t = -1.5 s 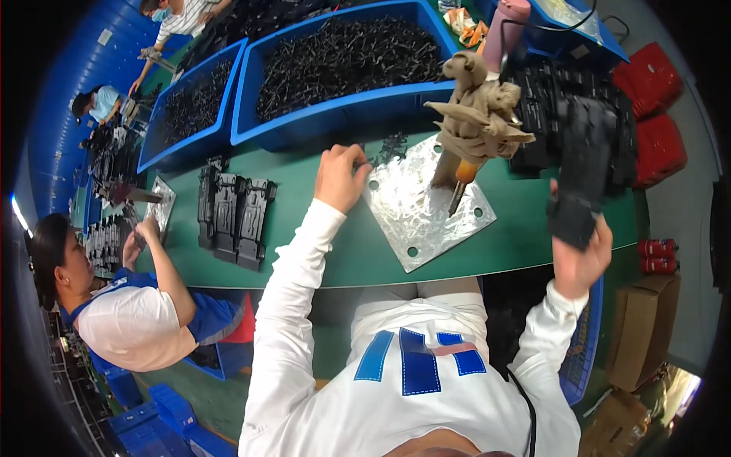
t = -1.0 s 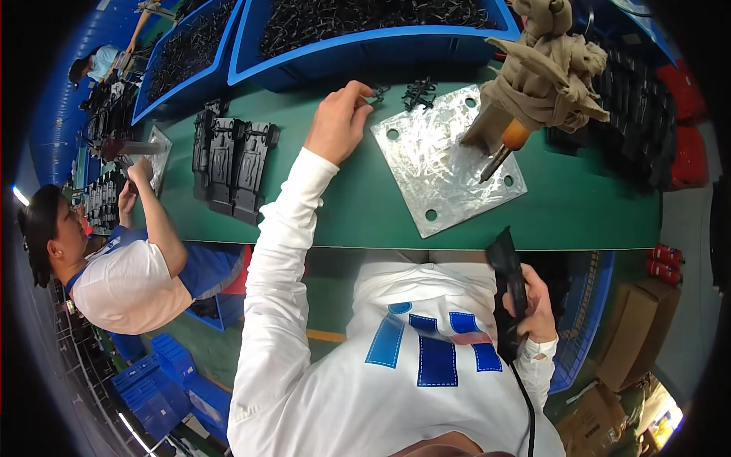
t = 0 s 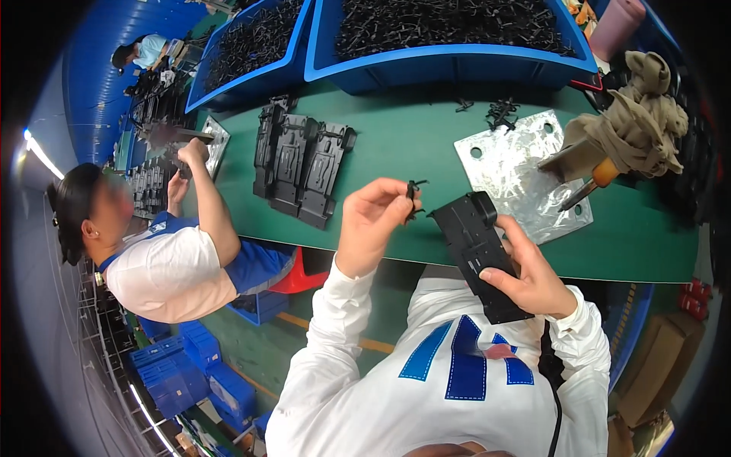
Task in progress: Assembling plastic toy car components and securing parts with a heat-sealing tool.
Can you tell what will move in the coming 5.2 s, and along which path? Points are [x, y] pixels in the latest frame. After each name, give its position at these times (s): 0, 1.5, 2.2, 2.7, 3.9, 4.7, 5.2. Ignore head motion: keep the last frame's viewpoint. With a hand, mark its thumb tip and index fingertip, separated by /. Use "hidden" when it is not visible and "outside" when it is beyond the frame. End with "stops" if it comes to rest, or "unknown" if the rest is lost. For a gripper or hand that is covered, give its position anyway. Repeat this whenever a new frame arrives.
black plastic toy car chassis: [484, 256] [465, 260] [472, 262] [492, 269] [530, 292] [554, 301] [575, 307]
small black plastic clip part: [413, 199] [448, 218] [456, 225] hidden hidden hidden hidden
left hand: [405, 197]/[411, 191] [435, 231]/[439, 220] [443, 236]/[446, 228] [470, 252]/[481, 239] [514, 293]/[524, 278] [532, 301]/[545, 274] [553, 309]/[570, 277]
right hand: [483, 277]/[482, 220] [469, 275]/[468, 203] [480, 287]/[479, 213] [487, 268]/[489, 225] [557, 268]/[548, 261] [573, 279]/[563, 276] [598, 277]/[581, 276]

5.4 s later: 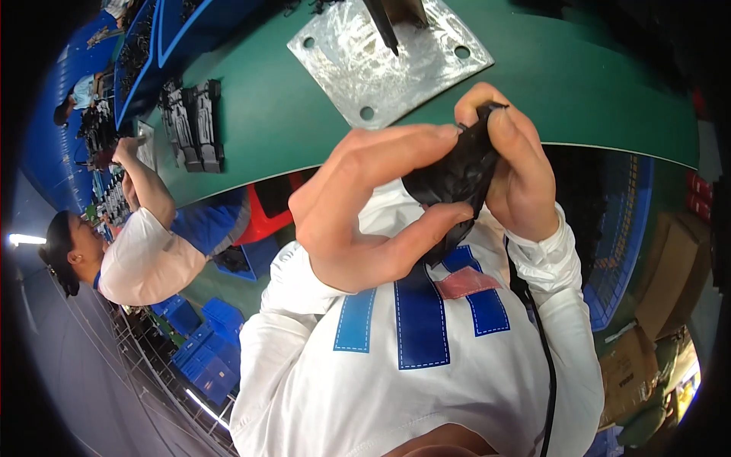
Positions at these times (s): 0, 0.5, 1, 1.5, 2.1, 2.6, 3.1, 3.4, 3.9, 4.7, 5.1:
black plastic toy car chassis: [459, 183] [450, 174] [430, 175] [428, 169] [391, 177] [372, 172] [348, 179] [341, 176] [329, 173] [345, 157] [363, 151]
left hand: [454, 210]/[428, 129] [456, 208]/[427, 111] [410, 181]/[390, 125] [400, 172]/[383, 155] [373, 190]/[349, 169] [359, 194]/[337, 175] [339, 191]/[305, 134] [338, 197]/[312, 153] [328, 193]/[293, 161] [336, 172]/[306, 142] [350, 175]/[330, 139]
right hand: [502, 102]/[464, 123] [495, 96]/[446, 108] [464, 106]/[440, 123] [446, 113]/[436, 123] [375, 133]/[398, 149] [356, 138]/[382, 149] [347, 157]/[375, 146] [331, 160]/[363, 139] [333, 166]/[323, 103] [346, 189]/[326, 145] [366, 184]/[338, 146]

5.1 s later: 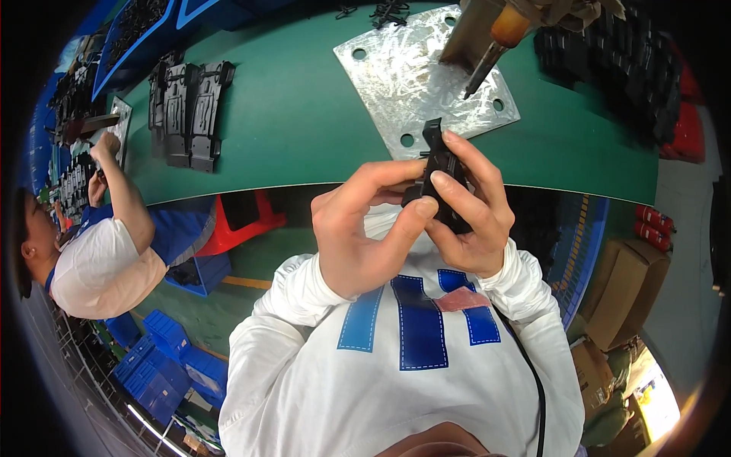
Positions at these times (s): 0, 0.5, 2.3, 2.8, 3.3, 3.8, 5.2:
black plastic toy car chassis: [442, 181] [480, 200] hidden [479, 189] stops
left hand: [428, 200]/[417, 163] [449, 159]/[443, 120] unknown
right hand: [418, 210]/[430, 172] [490, 144]/[452, 135] unknown

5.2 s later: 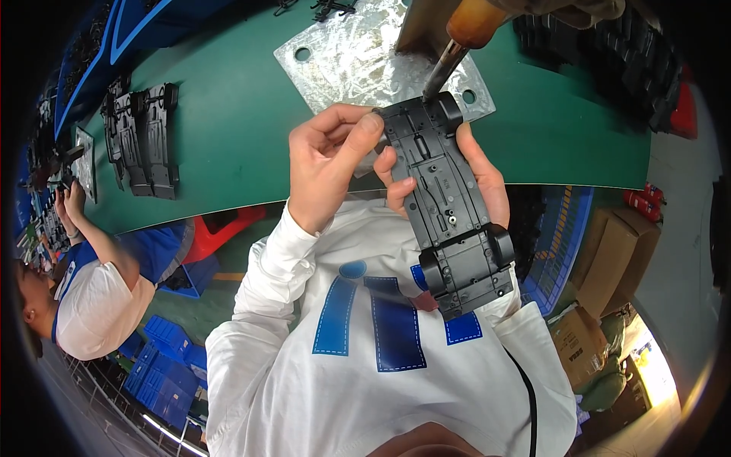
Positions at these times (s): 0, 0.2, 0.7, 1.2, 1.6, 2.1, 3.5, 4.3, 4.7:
black plastic toy car chassis: [443, 203] [444, 201] [447, 199] [466, 193] stops
left hand: [369, 114]/[379, 120] [369, 115]/[380, 120] [384, 129]/[387, 123] [410, 125]/[414, 105] [404, 120]/[415, 111] [402, 118]/[414, 111] [398, 116]/[410, 105] [404, 121]/[415, 111] [405, 119]/[415, 106]
right hand: [463, 124]/[397, 124] [462, 122]/[397, 123] [464, 126]/[413, 119] [496, 124]/[446, 110] [496, 121]/[446, 110] stops

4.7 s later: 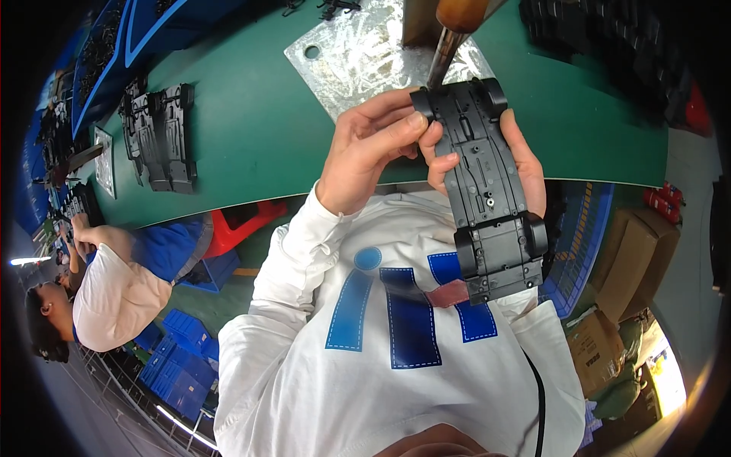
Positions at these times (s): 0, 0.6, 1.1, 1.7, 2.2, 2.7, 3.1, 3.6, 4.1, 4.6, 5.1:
black plastic toy car chassis: [482, 189] [472, 176] [465, 169] [467, 159] stops
left hand: [414, 115]/[426, 102] [411, 116]/[414, 93] [405, 106]/[415, 91] [403, 95]/[413, 82] stops

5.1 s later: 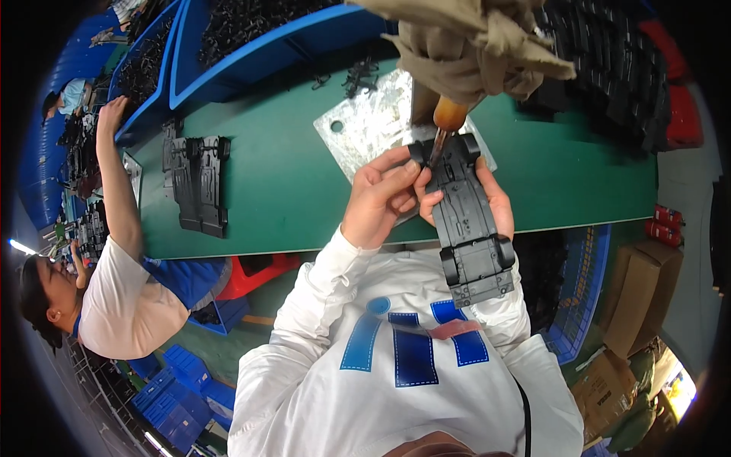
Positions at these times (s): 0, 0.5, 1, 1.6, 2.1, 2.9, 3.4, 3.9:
black plastic toy car chassis: [464, 217] [455, 228] [438, 229] [438, 227] [436, 227] [431, 222] stops
left hand: [410, 166]/[418, 154] [405, 179]/[410, 165] [391, 181]/[399, 163] [391, 174]/[402, 160] [388, 175]/[396, 157] [380, 164]/[389, 154] stops
right hand: [479, 159]/[444, 148] [470, 172]/[429, 166] [457, 179]/[410, 179] [457, 179]/[414, 180] [455, 177]/[415, 183] [450, 172]/[407, 181] stops

